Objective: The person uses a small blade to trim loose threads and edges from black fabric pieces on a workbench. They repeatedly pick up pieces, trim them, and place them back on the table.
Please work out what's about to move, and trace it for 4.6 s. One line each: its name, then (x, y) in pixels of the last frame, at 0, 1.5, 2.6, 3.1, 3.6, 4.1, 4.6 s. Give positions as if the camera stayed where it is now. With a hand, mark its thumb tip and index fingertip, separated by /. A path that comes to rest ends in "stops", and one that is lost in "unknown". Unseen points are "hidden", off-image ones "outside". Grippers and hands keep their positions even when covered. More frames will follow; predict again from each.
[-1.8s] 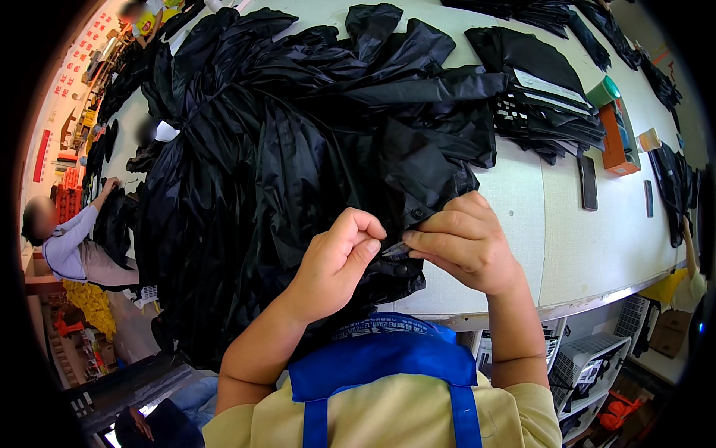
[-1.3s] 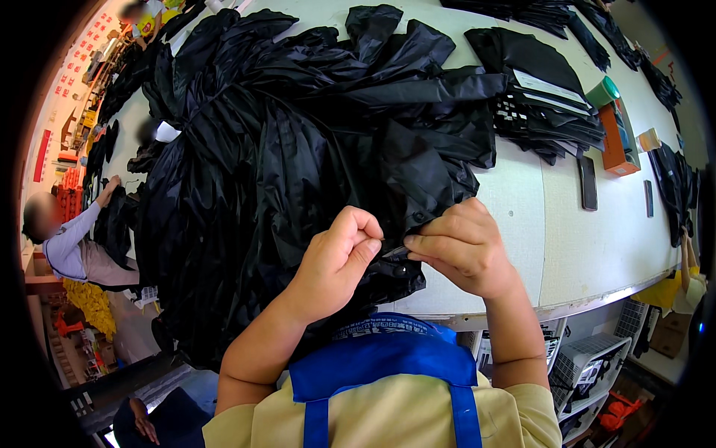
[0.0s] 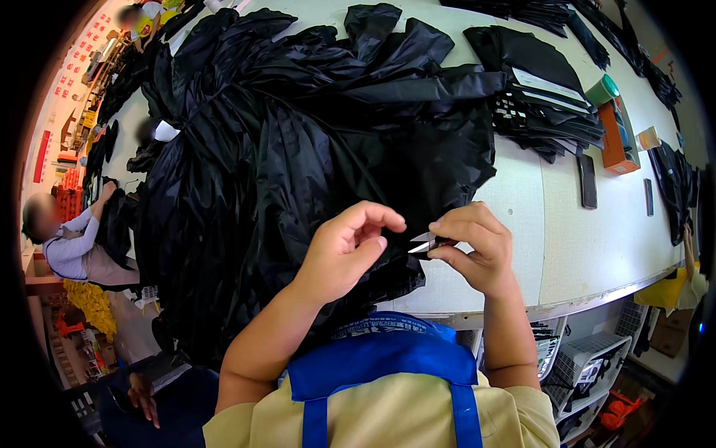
metal thread snips: (432, 242) (439, 238) (494, 262) (460, 266) (444, 252) (468, 251) (479, 271)
black fabric piece: (420, 196) (410, 197) (396, 205) (397, 204) (399, 202) (401, 203) (388, 200)
left hand: (384, 244)/(398, 223) (371, 236)/(401, 226) (346, 226)/(365, 199) (344, 235)/(366, 213) (378, 246)/(382, 232) (374, 246)/(378, 244) (359, 235)/(360, 234)
right hand: (431, 253)/(436, 229) (457, 247)/(461, 234) (462, 289)/(458, 288) (416, 260)/(427, 240) (405, 247)/(408, 240) (429, 256)/(427, 260) (505, 325)/(501, 317)

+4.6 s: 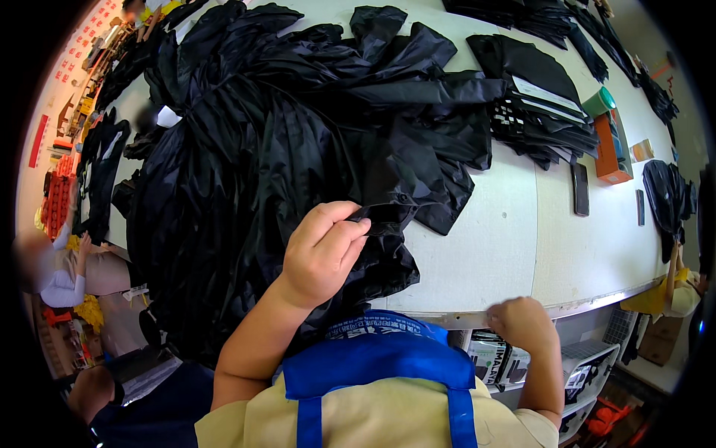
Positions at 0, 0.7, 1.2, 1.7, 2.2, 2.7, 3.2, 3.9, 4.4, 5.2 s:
metal thread snips: (476, 265) (486, 288) (477, 195) (404, 245) (502, 193) (474, 198) (431, 210) (443, 205) (400, 269) (404, 238)
black fabric piece: (389, 193) (384, 193) (348, 271) hidden hidden hidden hidden hidden hidden hidden
black fabric piece: (445, 202) (445, 202) (412, 187) (417, 201) (410, 240) (355, 253) (411, 287) (411, 287) hidden hidden
black fabric piece: hidden hidden hidden hidden (441, 188) (422, 205) (393, 198) (394, 237) (383, 227) (391, 233)
left hand: (360, 227)/(362, 225) (357, 231)/(355, 227) (315, 308)/(324, 270) (375, 226)/(383, 198) (385, 243)/(395, 204) (366, 274)/(362, 272) (410, 242)/(390, 206) (373, 222)/(378, 237) (373, 223)/(375, 241) (373, 223)/(383, 237)
right hand: (498, 322)/(494, 315) (467, 307)/(462, 302) (463, 197)/(466, 201) (397, 249)/(394, 229) (485, 199)/(484, 180) (462, 205)/(462, 198) (424, 230)/(424, 218) (422, 228)/(419, 212) (408, 249)/(400, 230) (421, 250)/(423, 226)

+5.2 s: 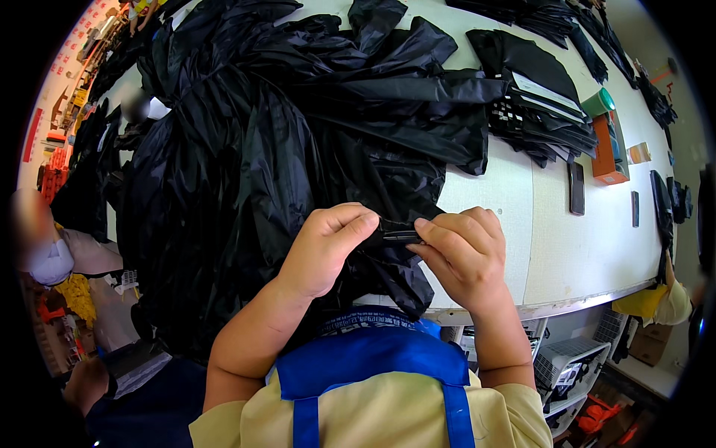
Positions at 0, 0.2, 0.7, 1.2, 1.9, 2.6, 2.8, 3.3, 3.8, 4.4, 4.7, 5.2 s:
metal thread snips: (403, 236) (447, 226) (462, 260) (397, 263) (440, 195) (358, 282) (340, 300) (445, 184) (403, 237) (404, 179) (409, 198) (373, 201)
black fabric piece: (389, 230) (393, 229) (373, 240) (370, 240) (358, 230) (327, 221) (331, 260) (312, 246) hidden hidden hidden hidden
black fabric piece: hidden hidden hidden hidden hidden (409, 181) (409, 181) (398, 185) (386, 185) (356, 204) (350, 198) (341, 202)
left hand: (371, 219)/(381, 234) (376, 235)/(379, 235) (355, 260)/(352, 271) (357, 259)/(345, 270) (318, 209)/(308, 192) (268, 238)/(277, 201) (378, 214)/(391, 186) (355, 246)/(354, 224) (371, 222)/(375, 209) (343, 198)/(351, 207) (332, 186)/(344, 200) (331, 184)/(345, 200)
right hand: (420, 248)/(424, 225) (419, 251)/(433, 211) (417, 276)/(427, 244) (394, 278)/(400, 254) (418, 208)/(423, 211) (381, 254)/(384, 251) (344, 305)/(338, 300) (427, 192)/(432, 197) (390, 242)/(386, 217) (387, 199)/(388, 192) (396, 208)/(405, 184) (375, 217)/(378, 188)

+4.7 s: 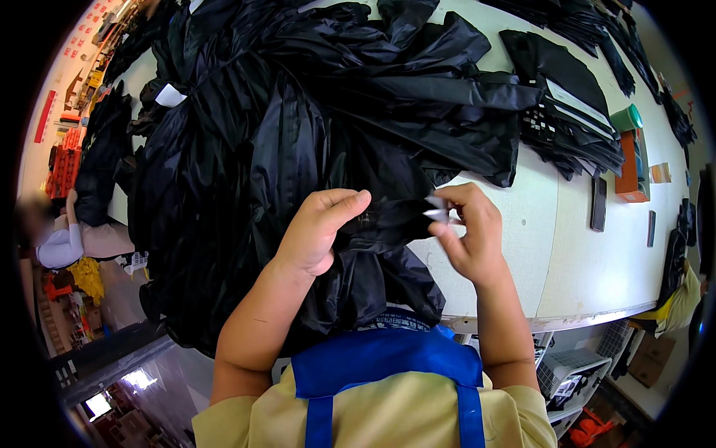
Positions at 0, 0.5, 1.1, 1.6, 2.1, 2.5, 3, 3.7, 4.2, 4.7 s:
metal thread snips: (443, 212) (405, 212) (408, 215) (462, 187) (411, 230) (481, 202) (481, 229) (479, 259) (509, 209) (505, 190)
black fabric piece: (389, 218) (378, 222) (380, 223) (394, 215) (378, 223) (393, 223) (361, 241) hidden hidden hidden
black fabric piece: (474, 148) (474, 148) (474, 148) (474, 148) (474, 148) (474, 148) (468, 145) (428, 217) (431, 243) (426, 238)
left hand: (362, 193)/(374, 208) (362, 190)/(375, 208) (368, 194)/(381, 211) (361, 191)/(375, 209) (364, 193)/(374, 211) (368, 199)/(379, 215) (362, 280)/(353, 266) (393, 218)/(400, 213) (382, 249)/(388, 225) (366, 238)/(374, 220)
right hand: (428, 220)/(441, 197) (405, 228)/(411, 199) (408, 232)/(415, 202) (434, 206)/(452, 184) (394, 229)/(395, 216) (457, 221)/(450, 231) (510, 174)/(499, 177) (468, 253)/(474, 227) (478, 219)/(474, 218) (491, 193)/(472, 195)

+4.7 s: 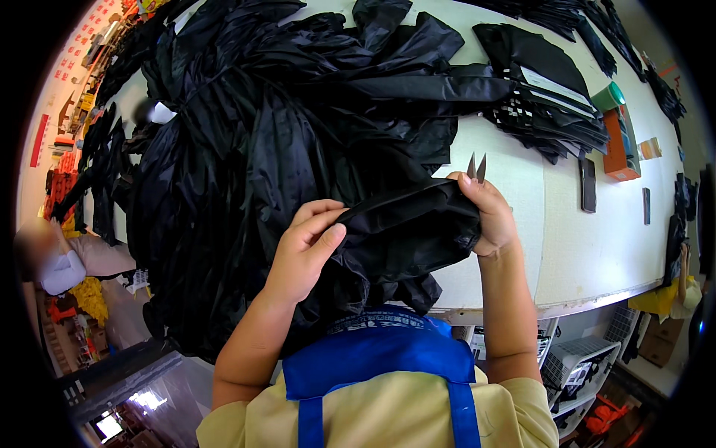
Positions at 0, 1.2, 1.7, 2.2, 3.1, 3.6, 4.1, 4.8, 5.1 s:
metal thread snips: (477, 171) (481, 232) (445, 272) (442, 237) (476, 222) (447, 176) (412, 245) (423, 139) (465, 135)
black fabric piece: (405, 226) (412, 233) (416, 234) (414, 237) (424, 237) (404, 223) (389, 252) hidden hidden
black fabric piece: hidden hidden hidden hidden hidden (421, 149) (401, 140) (363, 174) (362, 170)
left hand: (345, 228)/(352, 212) (397, 213)/(397, 201) (399, 223)/(416, 230) (407, 223)/(404, 212) (406, 236)/(410, 212) (426, 224)/(430, 216) (418, 160)/(418, 153) (325, 165)/(341, 156) (305, 163)/(330, 156)
right hand: (462, 176)/(444, 180) (441, 225)/(455, 214) (433, 254)/(434, 242) (446, 247)/(462, 231) (469, 222)/(485, 201) (436, 180)/(432, 181) (412, 248)/(400, 241) (396, 147)/(393, 146) (432, 131)/(429, 115)

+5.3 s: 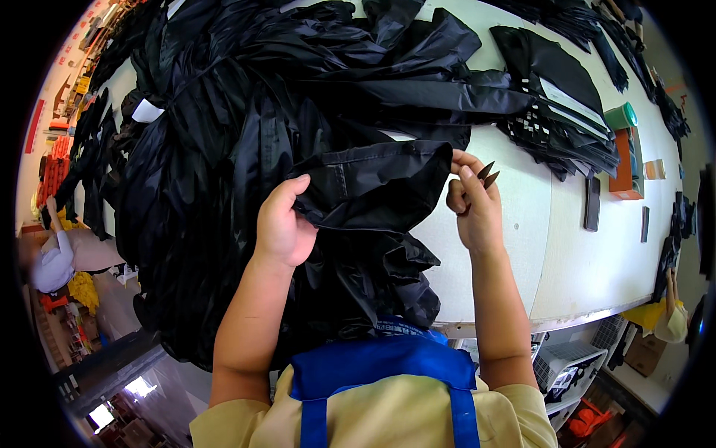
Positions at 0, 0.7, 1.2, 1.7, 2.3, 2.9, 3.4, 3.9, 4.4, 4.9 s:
metal thread snips: (486, 177) (357, 284) (377, 166) (420, 243) (434, 223) (397, 248) (402, 281) (400, 252) (398, 249) (383, 247)
black fabric piece: (375, 185) (365, 252) (340, 265) hidden hidden hidden hidden hidden hidden hidden
black fabric piece: hidden (355, 145) (353, 159) (416, 189) (383, 201) (391, 197) (384, 213) (389, 211) stops
left hand: (297, 178)/(329, 167) (415, 204)/(421, 179) (352, 241)/(344, 226) (397, 268)/(395, 214) (347, 208)/(345, 209) (339, 220)/(349, 218) (327, 221)/(346, 222) (357, 240)/(362, 229) (346, 235)/(354, 223) (349, 240)/(357, 227)
right hand: (459, 171)/(449, 154) (368, 283)/(354, 277) (368, 173)/(373, 162) (399, 250)/(407, 232) (411, 217)/(411, 208) (395, 246)/(391, 229) (375, 276)/(378, 263) (369, 255)/(374, 240) (394, 259)/(404, 246) (378, 258)/(390, 246)

